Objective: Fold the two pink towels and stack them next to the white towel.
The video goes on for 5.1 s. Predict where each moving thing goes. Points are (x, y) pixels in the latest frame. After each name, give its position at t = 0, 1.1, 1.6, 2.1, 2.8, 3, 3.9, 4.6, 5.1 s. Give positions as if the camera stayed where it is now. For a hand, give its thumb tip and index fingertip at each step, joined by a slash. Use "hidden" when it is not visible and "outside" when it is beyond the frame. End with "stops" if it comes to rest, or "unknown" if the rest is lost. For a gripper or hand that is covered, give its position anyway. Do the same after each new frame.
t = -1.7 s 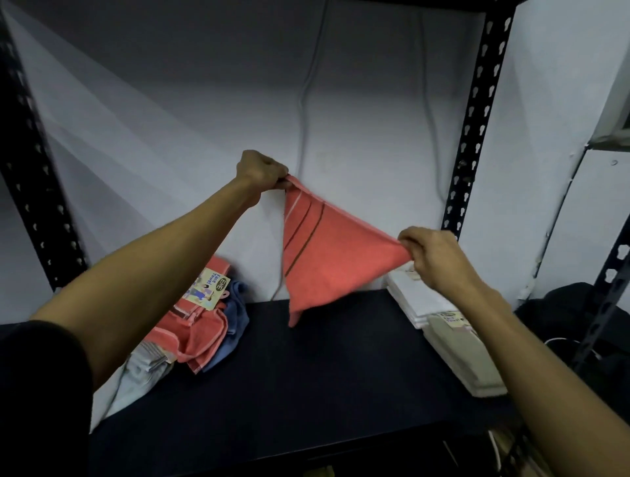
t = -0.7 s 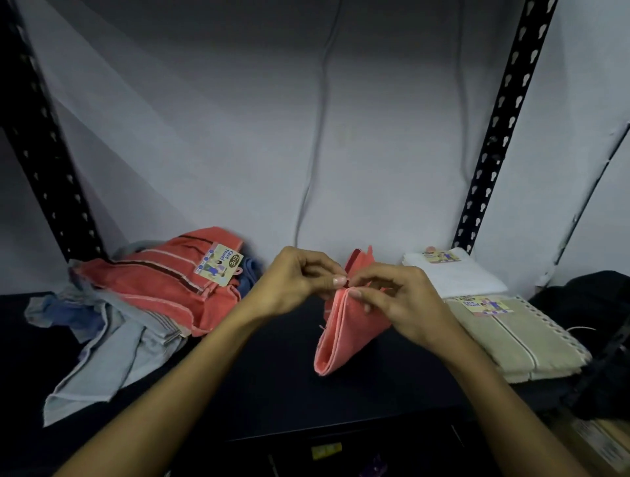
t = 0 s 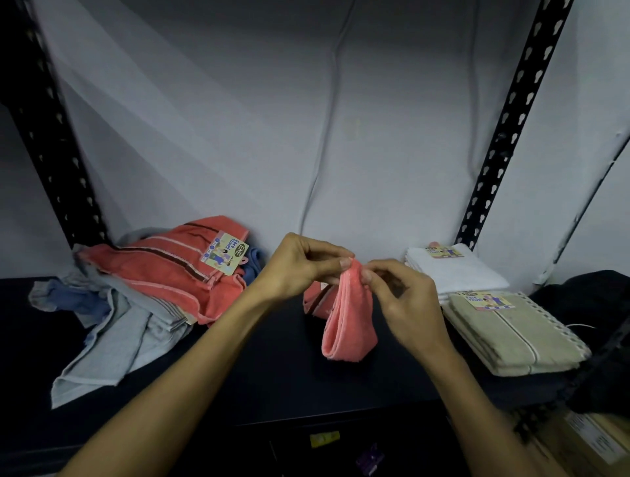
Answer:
pink striped towel: (348, 315) (395, 237) (380, 220) (366, 296) (321, 333) (323, 336) (321, 347) (336, 344) (338, 346)
left hand: (346, 264)/(351, 256) (361, 146)/(362, 149) (359, 133)/(345, 137) (325, 282)/(316, 282) (305, 334)/(300, 323) (306, 354)/(301, 319) (285, 328)/(274, 301) (320, 322)/(313, 300) (297, 369)/(302, 349)
right hand: (364, 276)/(360, 274) (441, 150)/(448, 153) (426, 134)/(422, 133) (382, 298)/(379, 292) (357, 309)/(351, 300) (381, 331)/(385, 325) (389, 331)/(386, 310) (381, 328)/(379, 307) (360, 311)/(369, 284)

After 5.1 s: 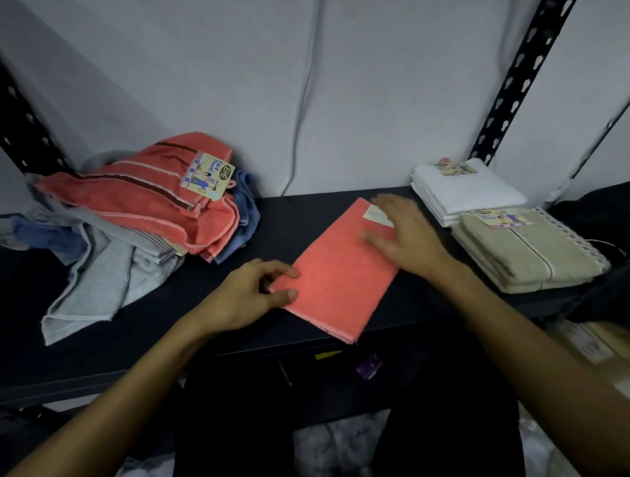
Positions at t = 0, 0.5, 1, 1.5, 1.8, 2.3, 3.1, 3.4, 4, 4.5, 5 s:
pink striped towel: (341, 271) (353, 267) (357, 270) (361, 266) (357, 264) (359, 266) (356, 262) (356, 263) (354, 263) (371, 276) (385, 273)
left hand: (298, 296)/(302, 276) (307, 341)/(305, 287) (310, 299)/(308, 285) (335, 222)/(335, 217) (336, 222)/(333, 222) (337, 224)/(332, 227) (351, 252)/(351, 230) (345, 262)/(334, 225) (344, 239)/(347, 220) (383, 342)/(380, 294) (395, 274)/(389, 252)
right hand: (363, 234)/(374, 206) (363, 332)/(352, 309) (386, 310)/(387, 308) (402, 238)/(403, 238) (386, 232)/(386, 235) (389, 234)/(385, 236) (365, 246)/(362, 226) (376, 252)/(378, 228) (368, 262)/(372, 234) (383, 358)/(375, 287) (395, 283)/(379, 263)

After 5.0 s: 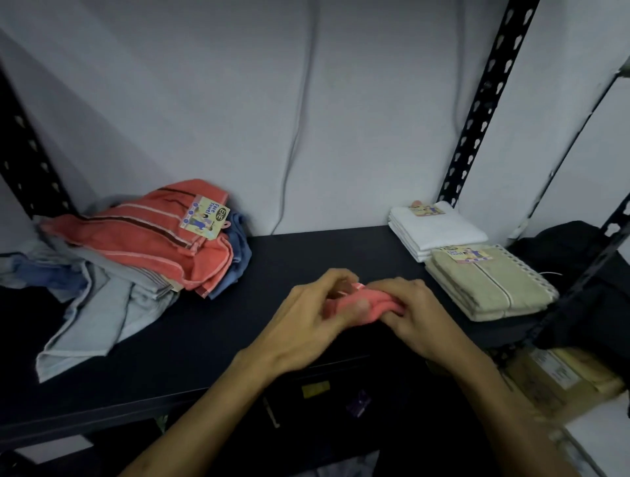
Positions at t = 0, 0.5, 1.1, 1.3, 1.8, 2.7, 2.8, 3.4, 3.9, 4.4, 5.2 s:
pink striped towel: (364, 303) (329, 290) (327, 288) (335, 285) (335, 279) (359, 285) (376, 280) (380, 238) (375, 232) (371, 240) (371, 240)
pink striped towel: (150, 234) (150, 234) (150, 234) (150, 234) (150, 234) (150, 234) (150, 234) (150, 234) (150, 234) (150, 234) (176, 227)
left hand: (371, 302)/(366, 284) (317, 256)/(311, 252) (309, 245)/(301, 260) (306, 257)/(293, 272) (325, 278)/(325, 266) (336, 279)/(320, 267) (335, 271)/(327, 263) (315, 260)/(302, 243) (315, 260)/(302, 242) (276, 260)/(269, 235) (225, 273)/(206, 229)
right hand: (374, 312)/(359, 294) (362, 290)/(355, 274) (361, 264)/(362, 258) (353, 257)/(354, 257) (340, 287)/(339, 271) (370, 271)/(371, 262) (349, 274)/(357, 261) (357, 245)/(364, 229) (355, 240)/(361, 223) (318, 241)/(326, 224) (241, 210)/(241, 213)

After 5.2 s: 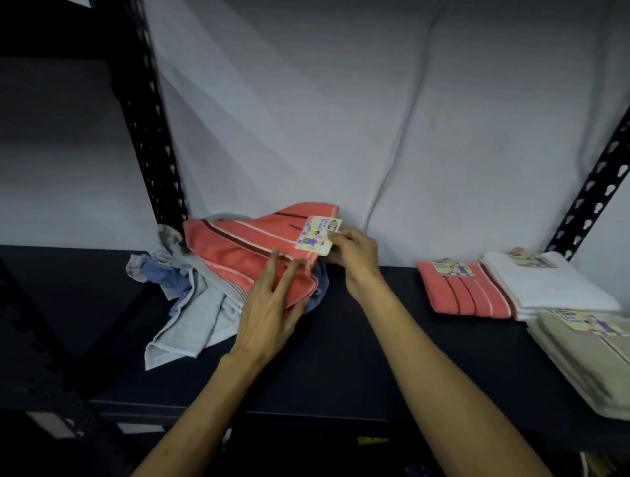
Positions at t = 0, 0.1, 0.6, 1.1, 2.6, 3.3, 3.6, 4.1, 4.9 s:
pink striped towel: (266, 248) (295, 248) (416, 315) (414, 317) (408, 344) (434, 378) (424, 379) (413, 392) (422, 364)
left hand: (306, 300)/(295, 255) (307, 299)/(286, 247) (390, 328)/(379, 311) (388, 328)/(367, 331) (377, 270)/(370, 275) (437, 380)/(438, 348) (405, 332)/(418, 320) (432, 314)/(428, 312) (418, 300)/(413, 280)
right hand: (328, 240)/(328, 243) (364, 235)/(369, 240) (464, 263)/(459, 268) (385, 379)/(397, 364) (469, 335)/(463, 327) (526, 315)/(524, 315) (527, 327)/(524, 330) (439, 319)/(450, 316) (440, 268)/(438, 262)

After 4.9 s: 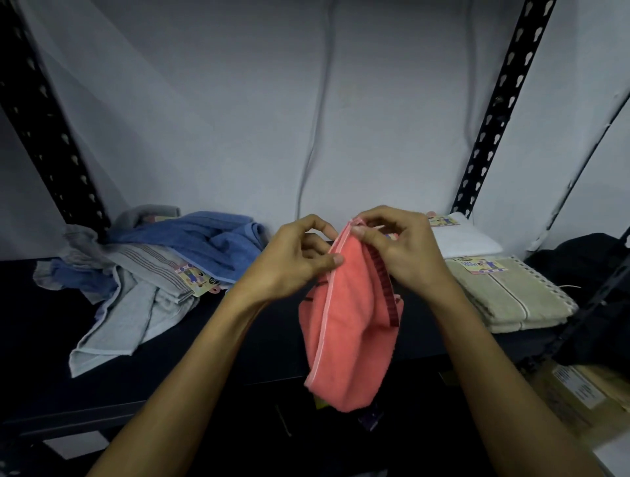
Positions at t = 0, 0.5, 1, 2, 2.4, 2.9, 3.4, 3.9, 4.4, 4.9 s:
pink striped towel: (351, 317) (330, 244) (332, 221) (351, 231) (346, 237) (322, 272) (314, 286) (312, 284) (313, 280) (323, 243)
left hand: (339, 259)/(333, 243) (246, 241)/(254, 240) (229, 184)/(237, 178) (276, 191)/(271, 208) (269, 186)/(259, 201) (332, 206)/(327, 217) (341, 217)/(329, 231) (290, 257)/(303, 245) (268, 232)/(276, 224) (286, 146)/(290, 143)
right hand: (354, 229)/(352, 224) (394, 152)/(397, 142) (412, 147)/(416, 141) (425, 167)/(426, 169) (418, 177)/(420, 181) (341, 211)/(352, 213) (332, 229)/(325, 230) (343, 267)/(331, 251) (341, 262)/(358, 264) (369, 168)/(388, 163)

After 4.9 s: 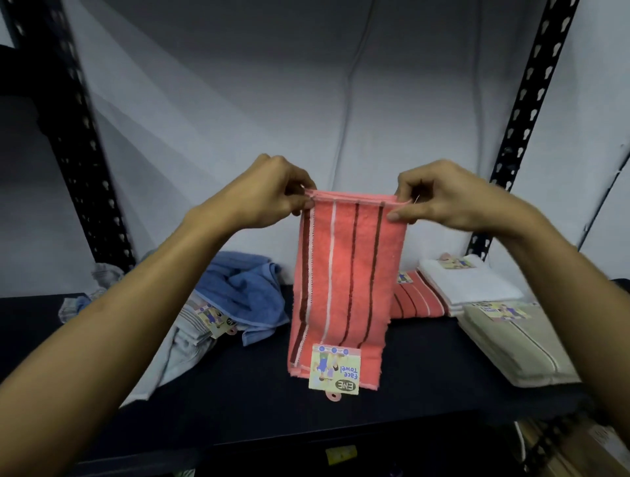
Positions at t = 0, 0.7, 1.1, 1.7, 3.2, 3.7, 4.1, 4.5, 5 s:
pink striped towel: (345, 290) (343, 260) (332, 346) (320, 356) (351, 371) (352, 369) (327, 374) (297, 364) (325, 351)
left hand: (310, 198)/(314, 194) (307, 233)/(309, 229) (281, 394)/(289, 380) (318, 396)/(316, 379) (362, 347)/(353, 322) (359, 342)/(342, 317) (299, 359)/(291, 329) (270, 377)/(252, 344) (303, 409)/(294, 378)
right hand: (389, 220)/(407, 215) (373, 252)/(390, 248) (353, 429)/(364, 411) (344, 409)/(332, 388) (418, 359)/(412, 335) (394, 351)/(394, 327) (365, 371)/(359, 337) (331, 333)/(321, 308) (340, 422)/(331, 382)

